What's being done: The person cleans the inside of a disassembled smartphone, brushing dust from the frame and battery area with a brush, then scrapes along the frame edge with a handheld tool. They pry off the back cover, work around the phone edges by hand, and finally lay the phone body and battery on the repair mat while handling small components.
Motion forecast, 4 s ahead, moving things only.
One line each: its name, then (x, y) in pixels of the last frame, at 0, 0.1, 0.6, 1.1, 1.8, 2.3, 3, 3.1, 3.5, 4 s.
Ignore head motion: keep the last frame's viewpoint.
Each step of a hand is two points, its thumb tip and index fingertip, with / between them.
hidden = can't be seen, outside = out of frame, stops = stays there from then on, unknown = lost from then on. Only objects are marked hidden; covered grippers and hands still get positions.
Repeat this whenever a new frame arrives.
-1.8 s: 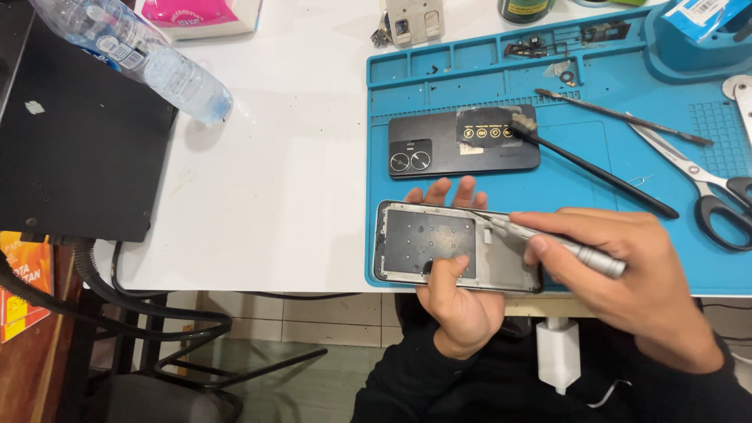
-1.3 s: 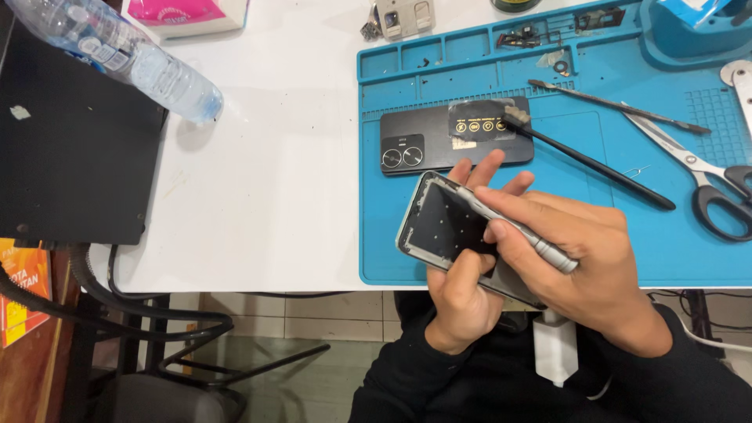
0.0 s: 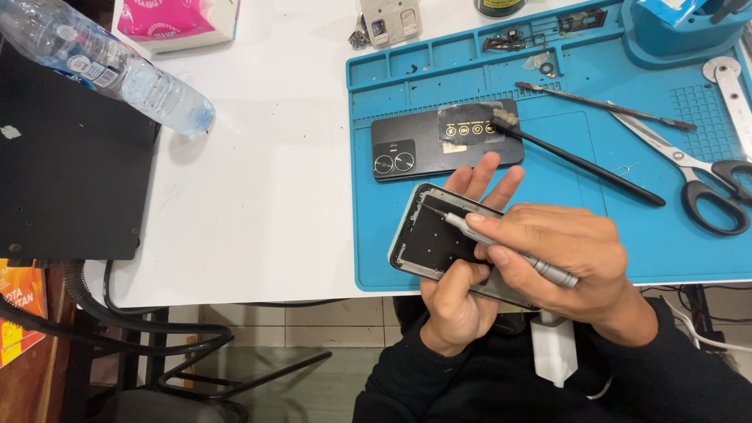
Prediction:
disassembled smartphone frame: (463, 243) (461, 244) (463, 244) (467, 247) (463, 248) (456, 252) (453, 257) (454, 258) (458, 258) (494, 253)
silver precision screwdriver: (505, 247) (506, 247) (507, 248) (513, 245) (531, 254) (604, 242) (604, 240) (605, 239) (611, 252) (622, 255)
left hand: (480, 271)/(467, 166) (479, 271)/(468, 166) (480, 270)/(470, 167) (483, 274)/(474, 172) (473, 275)/(437, 180) (468, 271)/(419, 183) (471, 274)/(413, 192) (474, 275)/(416, 195) (476, 274)/(426, 192) (529, 252)/(490, 184)
right hand: (492, 247)/(479, 212) (493, 247)/(480, 212) (494, 247)/(480, 212) (500, 239)/(487, 207) (510, 249)/(508, 216) (583, 245)/(573, 227) (558, 238)/(555, 220) (561, 229)/(556, 212) (567, 239)/(551, 227) (582, 236)/(558, 228)

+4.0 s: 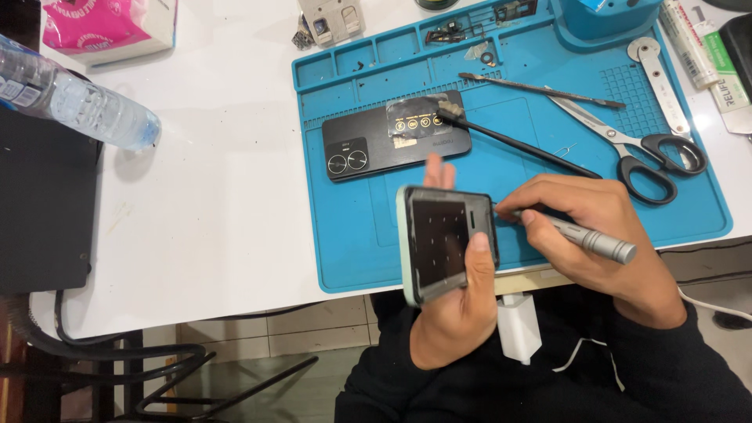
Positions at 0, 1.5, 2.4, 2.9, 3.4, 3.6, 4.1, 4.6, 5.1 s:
disassembled smartphone frame: (447, 243) (410, 197) (420, 193) (391, 199) (394, 201) (395, 200) (400, 203) (395, 213) (392, 212)
silver precision screwdriver: (566, 233) (515, 251) (516, 247) (536, 247) (464, 253) (429, 248) (430, 247) (426, 261) (421, 266)
left hand: (479, 239)/(437, 176) (440, 217)/(430, 161) (446, 216)/(448, 171) (430, 219)/(429, 171) (415, 235)/(414, 166) (427, 246)/(423, 164) (420, 255)/(429, 167) (341, 247)/(414, 176) (332, 248)/(400, 174)
right hand: (530, 218)/(508, 212) (476, 241)/(465, 219) (475, 236)/(466, 221) (491, 253)/(469, 246) (453, 266)/(423, 207) (416, 260)/(400, 202) (411, 258)/(396, 204) (410, 266)/(399, 214) (404, 272)/(394, 222)

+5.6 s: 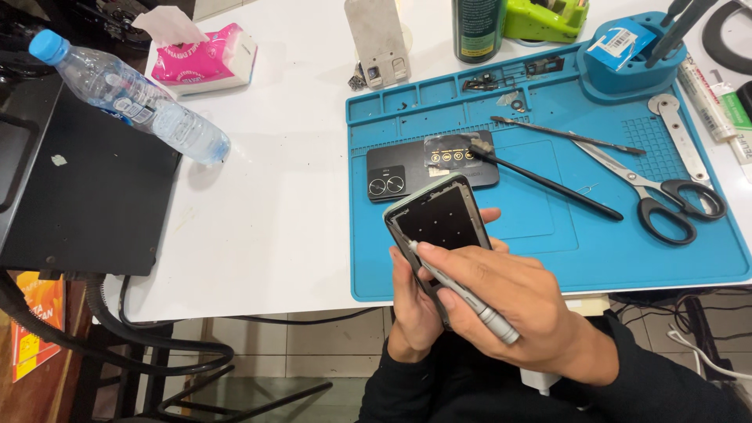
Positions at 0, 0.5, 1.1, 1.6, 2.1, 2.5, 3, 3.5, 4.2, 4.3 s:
disassembled smartphone frame: (443, 235) (422, 234) (412, 228) (427, 230) (431, 229) (403, 228) (404, 229) (553, 249) (390, 245) (391, 245)
silver precision screwdriver: (462, 291) (480, 317) (507, 309) (522, 289) (546, 260) (538, 259) (523, 261) (618, 229) (518, 273) (520, 273)
left hand: (384, 248)/(470, 208) (364, 227)/(456, 192) (353, 235)/(438, 189) (370, 241)/(461, 196) (377, 237)/(460, 191) (351, 241)/(413, 182) (379, 289)/(404, 182) (571, 296)/(494, 208) (386, 261)/(415, 215) (386, 260)/(411, 214)
right hand: (444, 295)/(430, 244) (477, 323)/(444, 288) (504, 319)/(478, 309) (515, 295)/(497, 295) (547, 263)/(520, 266) (528, 258)/(507, 244) (508, 258)/(493, 257) (621, 191)/(592, 191) (507, 269)/(510, 252) (505, 270)/(511, 256)

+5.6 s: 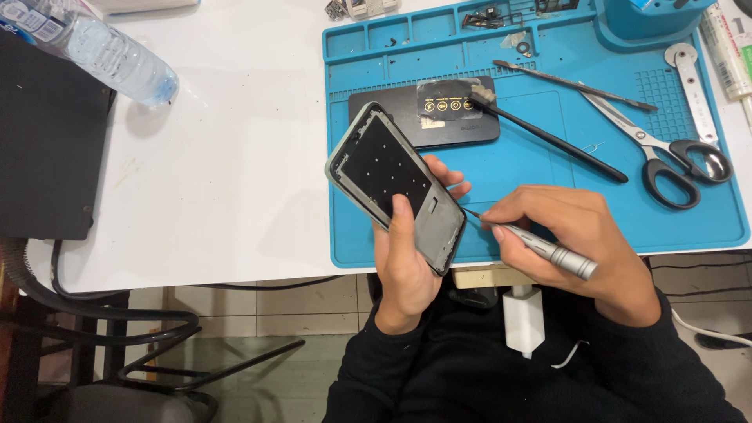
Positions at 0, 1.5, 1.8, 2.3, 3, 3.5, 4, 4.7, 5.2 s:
disassembled smartphone frame: (397, 188) (409, 199) (408, 199) (408, 199) (406, 200) (402, 205) (375, 200) (377, 200) (387, 195)
silver precision screwdriver: (536, 244) (596, 153) stops
thin metal pry spudger: (575, 85) (575, 85) (579, 90) (590, 95) (646, 62) outside (534, 208) (531, 207) (532, 217)
left hand: (394, 196)/(424, 160) (443, 218)/(399, 156) (441, 220)/(408, 159) (439, 222)/(423, 167) (431, 222)/(419, 167) (422, 224)/(421, 169) (397, 204)/(370, 164) (399, 204)/(359, 164) (415, 201)/(370, 157)
right hand: (496, 238)/(497, 222) (577, 110)/(585, 108) (583, 110)/(587, 118) (604, 110)/(606, 97) (675, 56)/(674, 72) outside (470, 209)/(467, 196) (464, 211)/(463, 200) (471, 214)/(456, 195)

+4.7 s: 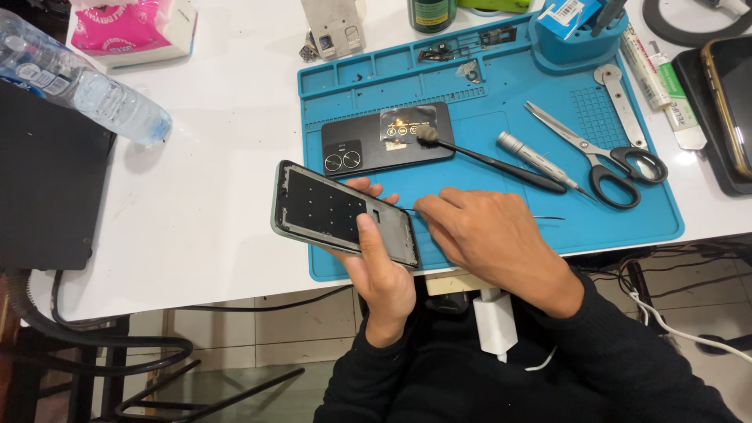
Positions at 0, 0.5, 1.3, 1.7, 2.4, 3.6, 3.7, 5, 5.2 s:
disassembled smartphone frame: (345, 216) (353, 211) (344, 212) (350, 213) (344, 208) (338, 201) (339, 197) (330, 209) (332, 211)
thin metal pry spudger: (482, 214) (484, 223) (479, 222) (482, 224) (472, 219) (479, 215) (478, 214) (464, 222) (463, 221)
left hand: (365, 218)/(329, 184) (378, 214)/(337, 178) (370, 215)/(339, 177) (370, 215)/(337, 179) (366, 213)/(352, 175) (362, 205)/(344, 166) (364, 205)/(350, 165) (342, 209)/(345, 173) (341, 211)/(340, 174)
right hand: (427, 222)/(425, 212) (434, 225)/(419, 208) (426, 221)/(417, 209) (428, 223)/(419, 213) (422, 215)/(407, 198) (421, 210)/(404, 194) (419, 207)/(398, 187) (412, 211)/(402, 195) (408, 212)/(402, 196)

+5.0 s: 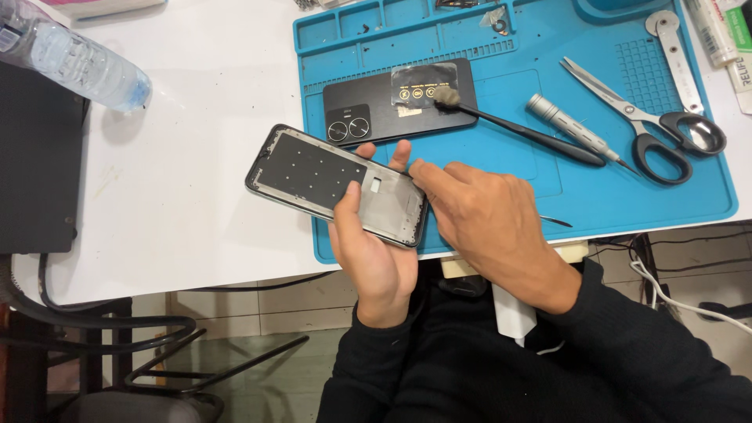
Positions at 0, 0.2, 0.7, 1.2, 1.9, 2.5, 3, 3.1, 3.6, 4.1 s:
disassembled smartphone frame: (337, 186) (339, 188) (339, 191) (348, 187) (361, 180) (360, 182) (360, 183) (361, 183) (369, 183) (376, 183)
thin metal pry spudger: (489, 200) (489, 199) (489, 201) (492, 202) (514, 201) (514, 195) (516, 197) (516, 197) (519, 207) (521, 204)
left hand: (351, 186)/(353, 143) (350, 188)/(348, 145) (351, 191)/(344, 147) (374, 189)/(357, 147) (388, 188)/(378, 148) (387, 188)/(380, 148) (388, 190)/(373, 148) (386, 191)/(374, 148) (401, 195)/(388, 146) (412, 200)/(409, 156)
right hand: (430, 188)/(418, 169) (426, 189)/(418, 170) (430, 193)/(415, 169) (431, 190)/(424, 172) (449, 192)/(449, 181) (449, 195)/(452, 184) (448, 192)/(454, 186) (448, 193)/(455, 186) (442, 193)/(453, 187) (442, 188)/(451, 185)

